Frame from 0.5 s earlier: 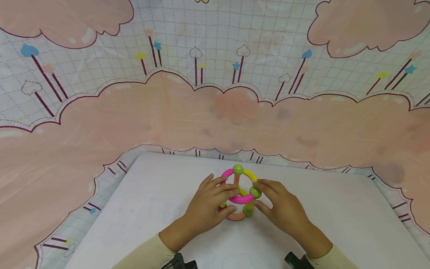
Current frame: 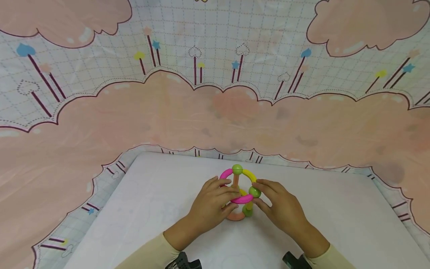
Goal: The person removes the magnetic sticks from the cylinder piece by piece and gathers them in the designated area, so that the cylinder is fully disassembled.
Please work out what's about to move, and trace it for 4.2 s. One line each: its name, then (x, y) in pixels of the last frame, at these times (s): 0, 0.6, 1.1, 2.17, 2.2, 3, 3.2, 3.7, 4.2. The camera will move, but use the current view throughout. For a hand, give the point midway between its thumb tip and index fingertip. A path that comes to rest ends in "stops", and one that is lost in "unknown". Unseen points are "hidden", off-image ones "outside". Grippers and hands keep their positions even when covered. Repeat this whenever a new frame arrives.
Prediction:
left hand: (235, 201) (235, 202) (235, 202) (234, 202) (234, 202) (225, 193) (222, 190) (219, 192) (220, 194)
right hand: (249, 194) (248, 195) (248, 195) (249, 194) (249, 194) (248, 192) (249, 193) (240, 200) (228, 207)

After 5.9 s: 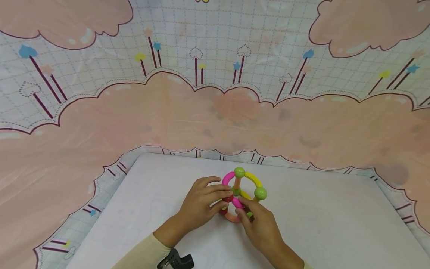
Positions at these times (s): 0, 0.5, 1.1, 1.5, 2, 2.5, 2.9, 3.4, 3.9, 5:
pink curved magnetic stick: (239, 205) (242, 207) (256, 215) (276, 219) (299, 218) (314, 219) (329, 220) (339, 225) (341, 229) (342, 229)
right hand: (233, 206) (236, 209) (250, 217) (270, 215) (294, 216) (309, 216) (323, 214) (333, 219) (335, 225) (335, 232)

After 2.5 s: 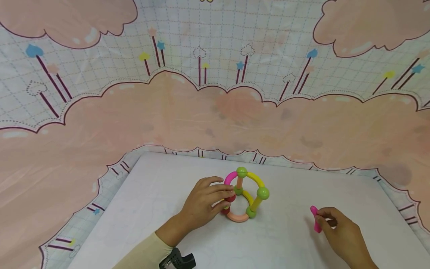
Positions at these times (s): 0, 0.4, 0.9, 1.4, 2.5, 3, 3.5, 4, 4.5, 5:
pink curved magnetic stick: (316, 218) (331, 219) (341, 225) (343, 228) (345, 228) stops
right hand: (311, 215) (326, 214) (335, 218) (337, 224) (337, 231) (339, 232) (307, 214) (265, 196) (257, 196) (254, 196)

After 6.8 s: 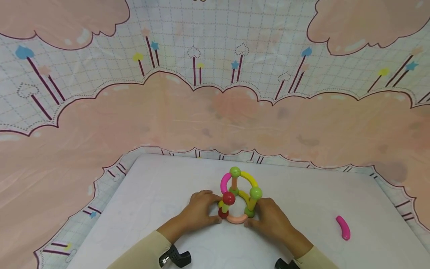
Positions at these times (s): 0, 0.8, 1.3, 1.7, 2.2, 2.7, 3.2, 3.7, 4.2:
red magnetic ball: (228, 198) (240, 203) (248, 204) (248, 204) (248, 204) (246, 204) stops
pink curved magnetic stick: (224, 181) (228, 190) (232, 193) (233, 193) (233, 193) (231, 192) stops
left hand: (218, 209) (218, 218) (222, 223) (221, 218) (226, 196) (232, 196) stops
right hand: (243, 213) (248, 206) (253, 205) (260, 205) (242, 205) (239, 206) stops

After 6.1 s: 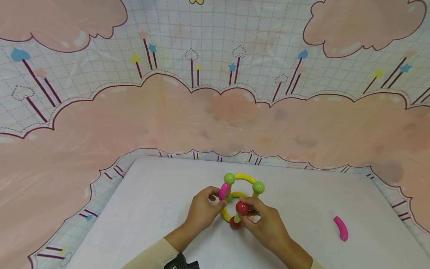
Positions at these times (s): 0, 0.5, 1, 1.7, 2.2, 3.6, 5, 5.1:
red magnetic ball: (242, 208) (242, 207) (240, 207) (239, 207) (239, 207) (264, 202) (275, 177) (274, 176)
left hand: (220, 198) (218, 197) (229, 215) (235, 217) stops
right hand: (235, 210) (235, 209) (234, 209) (233, 208) (233, 209) (257, 201) (271, 176) (270, 176)

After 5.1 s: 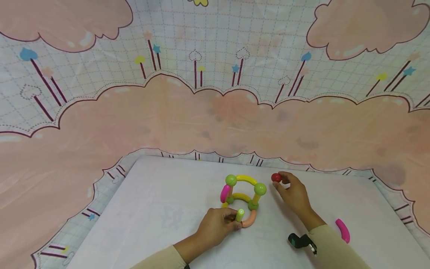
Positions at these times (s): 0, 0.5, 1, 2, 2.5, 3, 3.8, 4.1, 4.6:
right hand: (272, 178) (272, 178) (273, 177) (273, 177) (276, 174) (279, 175) (264, 196) (245, 208) (232, 214)

